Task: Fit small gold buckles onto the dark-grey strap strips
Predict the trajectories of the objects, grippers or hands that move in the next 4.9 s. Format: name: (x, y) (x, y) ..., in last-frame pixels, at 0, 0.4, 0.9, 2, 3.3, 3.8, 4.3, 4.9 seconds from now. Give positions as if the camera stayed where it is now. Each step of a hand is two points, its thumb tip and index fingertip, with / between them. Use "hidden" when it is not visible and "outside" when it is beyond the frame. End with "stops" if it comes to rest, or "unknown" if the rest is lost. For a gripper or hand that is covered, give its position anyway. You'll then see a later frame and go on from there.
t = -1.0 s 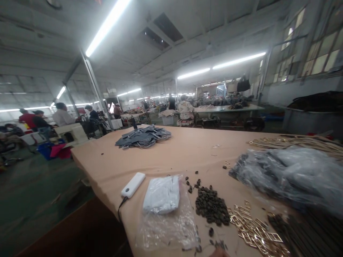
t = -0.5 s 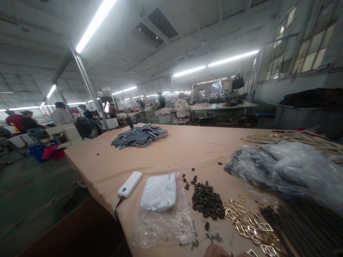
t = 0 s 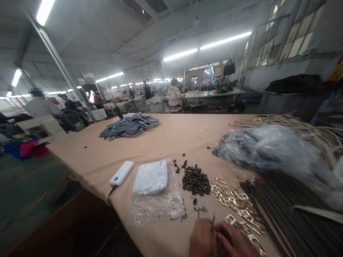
dark-grey strap strip: (219, 237) (224, 223) (219, 231) (214, 229) (216, 217) (220, 219) (220, 217) (222, 224)
left hand: (213, 232)/(218, 235) (201, 222)/(203, 219) (210, 217)/(210, 228) (207, 222)/(206, 221) (214, 221)/(210, 218) (220, 224)/(216, 226) (222, 225)/(220, 223) (218, 224)/(215, 225)
right hand: (216, 233)/(217, 241) (226, 224)/(224, 224) (222, 237)/(221, 240) (219, 236)/(220, 240) (219, 224)/(220, 226) (218, 225)/(217, 225) (221, 223)/(220, 223) (228, 230)/(230, 245)

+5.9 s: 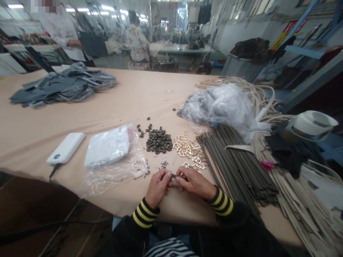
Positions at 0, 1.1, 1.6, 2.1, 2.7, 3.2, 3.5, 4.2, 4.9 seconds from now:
dark-grey strap strip: (176, 176) hidden (178, 167) (183, 165) (184, 164) (184, 165) (183, 166) (181, 166) (181, 169)
left hand: (171, 172)/(170, 180) (184, 163)/(185, 167) (179, 165)/(176, 167) (176, 169)/(173, 170) (177, 172)/(174, 172) (179, 174)/(178, 172) (180, 176)/(180, 171) (176, 177)/(179, 178) (175, 174)/(175, 179)
right hand: (178, 179)/(178, 180) (195, 159)/(195, 160) (176, 174)/(175, 168) (178, 169)/(180, 175) (180, 168)/(185, 176) (180, 169)/(183, 176) (178, 171)/(183, 179) (178, 170)/(182, 178) (177, 176)/(180, 179)

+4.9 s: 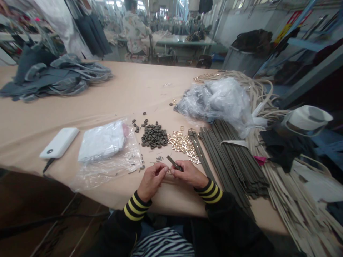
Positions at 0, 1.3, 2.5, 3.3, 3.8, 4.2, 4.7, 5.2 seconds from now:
left hand: (169, 168)/(168, 173) (172, 174)/(167, 179) (171, 171)/(168, 174) (170, 173)/(166, 176) (173, 175)/(170, 176) (170, 172)/(165, 175) stops

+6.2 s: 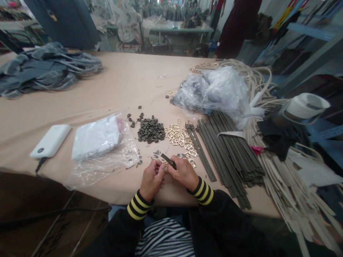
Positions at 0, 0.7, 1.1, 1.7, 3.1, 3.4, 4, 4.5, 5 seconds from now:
dark-grey strap strip: (171, 162) (168, 167) (175, 164) (175, 172) (166, 169) (166, 169) (165, 168) (165, 167) (168, 173)
small gold buckle: (165, 166) (162, 168) (163, 168) (165, 170) (167, 170) (168, 171) (167, 170) (166, 168) (170, 173)
left hand: (165, 165)/(163, 169) (164, 167)/(163, 171) (163, 166)/(160, 171) (164, 167)/(160, 173) (165, 168)/(163, 170) (164, 166)/(163, 169) (164, 166)/(161, 167) (164, 168)/(163, 168) (162, 174)/(170, 172)
right hand: (169, 165)/(172, 169) (166, 169)/(169, 171) (178, 163)/(178, 167) (175, 172)/(179, 177) (172, 172)/(169, 171) (173, 171)/(169, 172) (169, 169)/(164, 169) (168, 169)/(167, 167) (169, 174)/(171, 176)

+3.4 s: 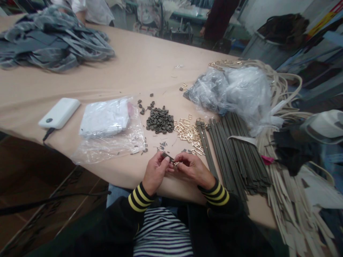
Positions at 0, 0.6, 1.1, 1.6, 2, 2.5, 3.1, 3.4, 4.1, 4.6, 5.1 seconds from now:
dark-grey strap strip: (173, 161) (171, 159) (171, 158) (175, 165) (176, 170) (175, 168) (175, 166) (176, 166) (175, 168) (205, 170) (189, 152)
small gold buckle: (174, 163) (173, 162) (173, 160) (177, 166) (176, 171) (174, 168) (172, 165) (170, 165) (168, 168) (171, 165) (168, 159)
left hand: (171, 158)/(169, 160) (171, 158)/(167, 158) (171, 159)/(169, 159) (170, 165)/(177, 164) (174, 173)/(174, 174) (172, 169)/(170, 170) (172, 165)/(167, 163) (171, 168)/(171, 161) (168, 167)/(163, 164) (173, 166)/(170, 168) (172, 158)/(168, 164)
right hand: (178, 164)/(174, 164) (175, 162)/(170, 161) (175, 161)/(174, 159) (176, 166)/(177, 168) (175, 171)/(176, 171) (174, 168)/(175, 170) (174, 167)/(172, 166) (172, 170)/(174, 168) (176, 169)/(176, 170) (176, 168)/(176, 169) (175, 132)/(172, 134)

